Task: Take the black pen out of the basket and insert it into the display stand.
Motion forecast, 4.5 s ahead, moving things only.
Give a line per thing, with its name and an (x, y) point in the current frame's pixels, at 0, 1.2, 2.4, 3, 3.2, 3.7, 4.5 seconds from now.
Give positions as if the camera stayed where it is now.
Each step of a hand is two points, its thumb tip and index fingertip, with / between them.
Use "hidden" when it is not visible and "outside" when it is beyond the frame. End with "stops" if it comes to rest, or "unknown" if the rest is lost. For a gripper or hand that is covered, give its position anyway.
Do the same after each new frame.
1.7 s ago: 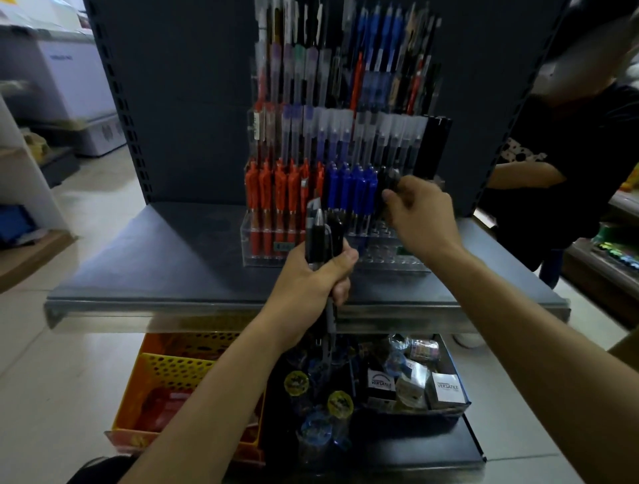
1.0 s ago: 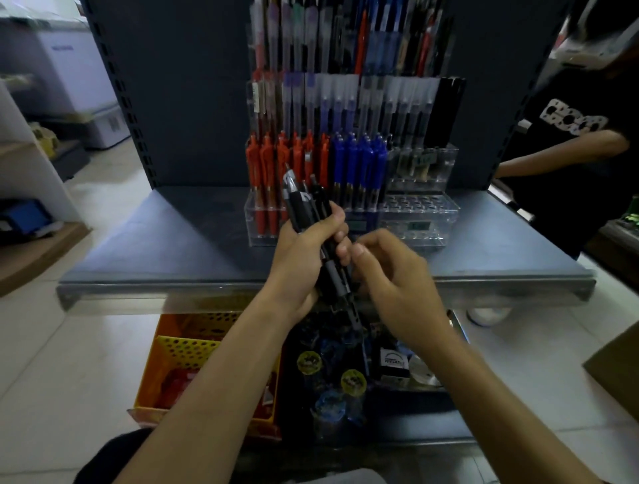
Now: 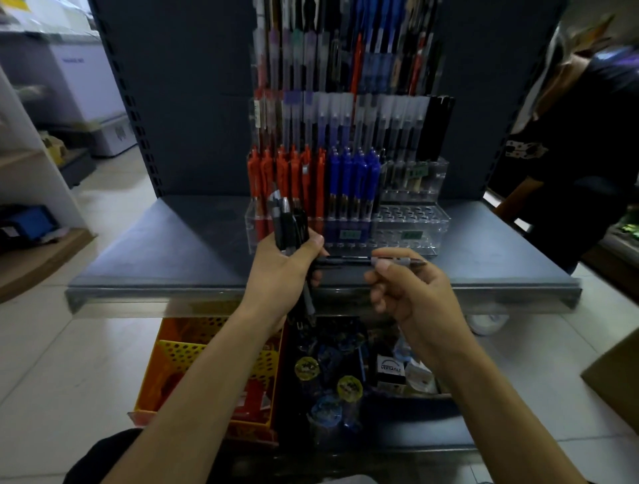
bunch of black pens: (295, 250) (314, 255) (308, 239) (325, 240) (322, 244) (327, 251) (318, 258)
black pen with grey grip: (367, 261) (376, 228) (384, 197) stops
black retractable pen: hidden hidden hidden hidden hidden (356, 246) (380, 283)
left hand: (319, 233)/(321, 246) (341, 226)/(339, 228) (331, 217)/(325, 223) (344, 226)/(352, 217) (345, 229)/(353, 219) (350, 235)/(368, 211) (339, 244)/(353, 230)
right hand: (377, 266)/(372, 260) (381, 231)/(382, 211) (372, 204)/(378, 210) (382, 220)/(381, 219) (373, 238)/(364, 250) (356, 265)/(348, 267) (382, 264)/(371, 234)

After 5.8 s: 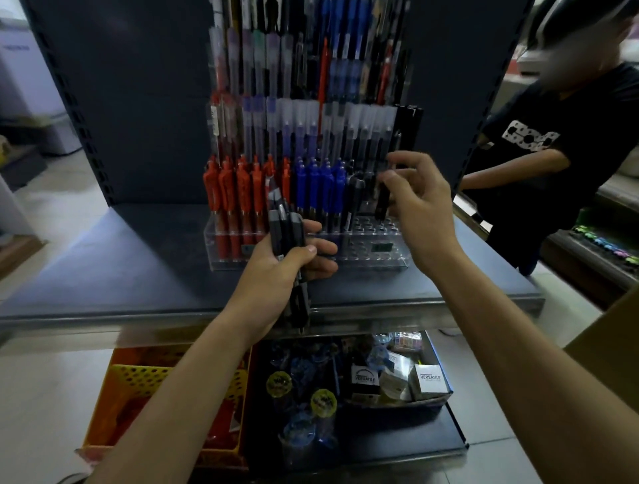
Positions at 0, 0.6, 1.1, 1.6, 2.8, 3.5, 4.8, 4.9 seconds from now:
bunch of black pens: (290, 254) (290, 255) (291, 253) (305, 266) (307, 263) (300, 254) (315, 273) (311, 274)
black retractable pen: (387, 180) (384, 175) (367, 206) (366, 198) hidden hidden hidden hidden
black pen with grey cap: hidden hidden hidden hidden (405, 174) (367, 197) hidden hidden
left hand: (310, 243)/(322, 230) (310, 242)/(320, 228) (311, 236)/(321, 223) (329, 244)/(338, 244) (329, 231)/(324, 252) (310, 239)/(323, 228) (331, 262)/(345, 264) (329, 262)/(342, 264)
right hand: (392, 174)/(390, 157) (370, 178)/(366, 184) (359, 208)/(355, 211) (374, 204)/(370, 221) (392, 180)/(395, 190) (359, 201)/(362, 206) (339, 258)/(342, 268) (338, 257)/(346, 259)

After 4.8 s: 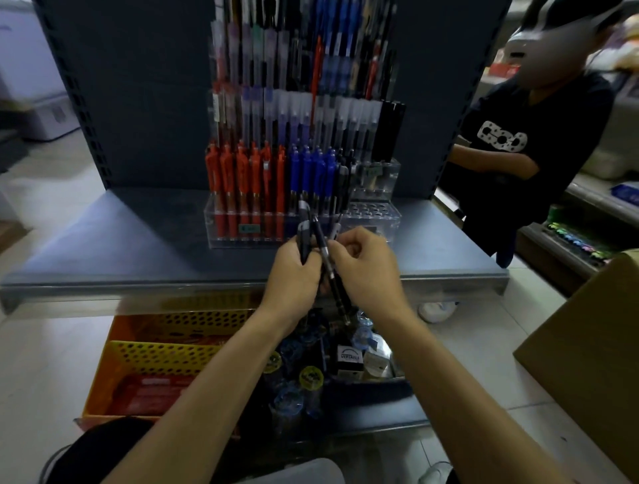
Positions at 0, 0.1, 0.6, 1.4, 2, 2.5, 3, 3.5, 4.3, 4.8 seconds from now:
bunch of black pens: (307, 250) (303, 250) (304, 238) (302, 241) (303, 233) (309, 233) (318, 242) (324, 227) (315, 216) (315, 217)
black retractable pen: (330, 267) (328, 268) (322, 238) (387, 173) (353, 191) (352, 197) (354, 181) hidden hidden hidden
black pen with grey grip: hidden hidden hidden hidden hidden hidden (342, 228) (352, 241) (369, 161) (358, 192)
left hand: (322, 240)/(334, 241) (319, 240)/(331, 242) (318, 235)/(328, 231) (305, 233)/(317, 227) (309, 222)/(319, 208) (317, 220)/(325, 205) (337, 229)/(347, 221) (345, 221)/(358, 209) (328, 205)/(338, 189) (328, 206)/(339, 192)
right hand: (328, 237)/(331, 246) (328, 235)/(335, 237) (325, 245)/(323, 227) (373, 194)/(366, 194) (344, 201)/(344, 203) (347, 200)/(349, 203) (354, 244)/(339, 211) (365, 231)/(368, 202) (361, 175)/(363, 172) (356, 198)/(358, 195)

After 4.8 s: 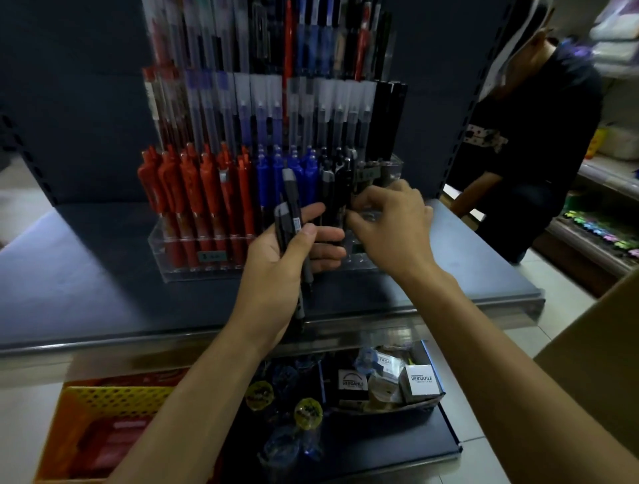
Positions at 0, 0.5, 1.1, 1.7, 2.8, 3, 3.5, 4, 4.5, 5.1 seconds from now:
bunch of black pens: (294, 239) (293, 244) (306, 291) hidden hidden hidden hidden hidden hidden hidden
black pen with grey cap: hidden hidden (329, 260) (407, 152) (355, 200) hidden hidden hidden hidden hidden
grey and black pen: hidden hidden hidden (275, 271) (322, 262) (332, 263) (376, 222) (358, 182) (355, 215) (357, 239)
left hand: (310, 224)/(324, 205) (309, 230)/(327, 213) (324, 279)/(332, 306) (290, 237)/(307, 234) (319, 251)/(348, 230) (333, 256)/(351, 227) (321, 258)/(338, 230) (324, 305)/(333, 249) (312, 320)/(319, 263) (264, 407)/(274, 318)
right hand: (349, 207)/(351, 203) (350, 190)/(352, 198) (327, 266)/(327, 276) (401, 145)/(415, 163) (375, 223)/(367, 243) (337, 269)/(333, 261) (368, 230)/(371, 230) (354, 191)/(357, 192) (354, 217)/(358, 216) (293, 417)/(306, 317)

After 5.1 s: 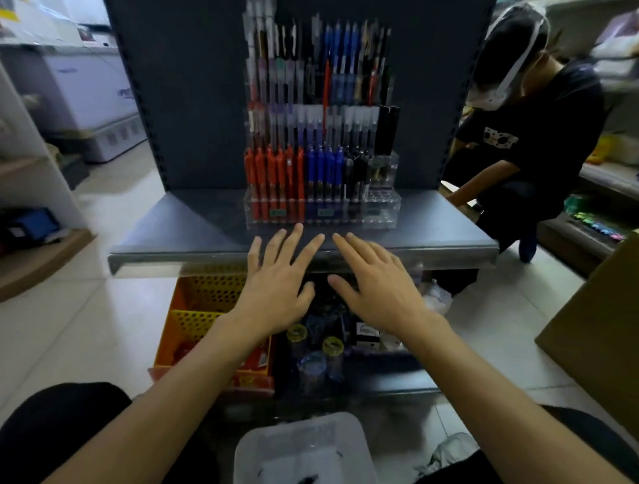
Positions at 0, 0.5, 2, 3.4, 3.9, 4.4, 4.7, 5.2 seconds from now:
bunch of black pens: (308, 479) (308, 479) outside outside outside (266, 443) (288, 406) (324, 310)
left hand: (313, 277)/(320, 228) (279, 422)/(285, 375) outside outside outside (288, 451)/(283, 454) (312, 411)/(314, 400) (352, 296)/(357, 283)
right hand: (329, 274)/(336, 229) (302, 413)/(309, 367) outside/(311, 440) (323, 472)/(320, 472) (323, 468)/(323, 478) (306, 416)/(300, 424) (308, 390)/(309, 388) (349, 279)/(351, 278)

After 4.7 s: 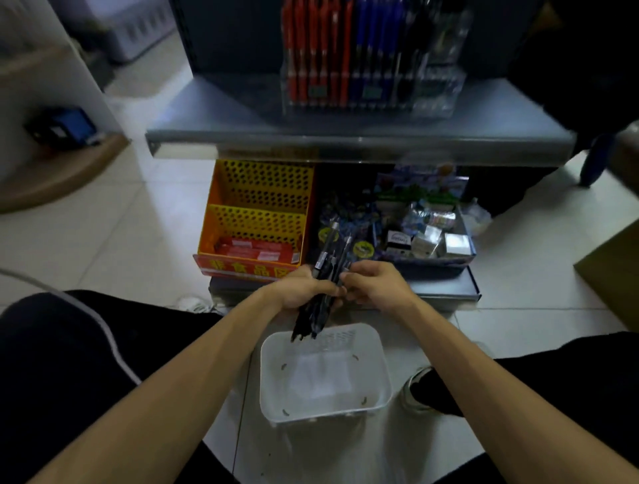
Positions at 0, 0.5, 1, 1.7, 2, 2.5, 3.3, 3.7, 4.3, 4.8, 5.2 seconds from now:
bunch of black pens: (323, 282) (364, 182) (363, 139) (383, 101) (381, 101) (388, 96) (385, 94) (384, 90) (374, 91) stops
black pen with grey cap: hidden hidden (433, 112) (456, 70) (481, 39) (453, 20) (452, 14) (455, 21) (433, 58) (432, 61) (426, 51)
left hand: (343, 294)/(345, 287) (396, 179)/(403, 166) (387, 130)/(386, 147) (406, 99)/(412, 82) (400, 97)/(409, 83) (411, 89)/(420, 75) (407, 87)/(417, 73) (406, 85)/(415, 70) (395, 85)/(406, 71) (389, 87)/(400, 72) (396, 87)/(405, 73)
right hand: (340, 276)/(342, 275) (395, 159)/(398, 157) (454, 74)/(449, 73) (462, 67)/(452, 39) (451, 42)/(444, 52) (445, 28)/(455, 22) (439, 31)/(444, 30) (441, 36)/(446, 38) (431, 56)/(430, 62) (431, 53)/(432, 59) (443, 50)/(444, 60)

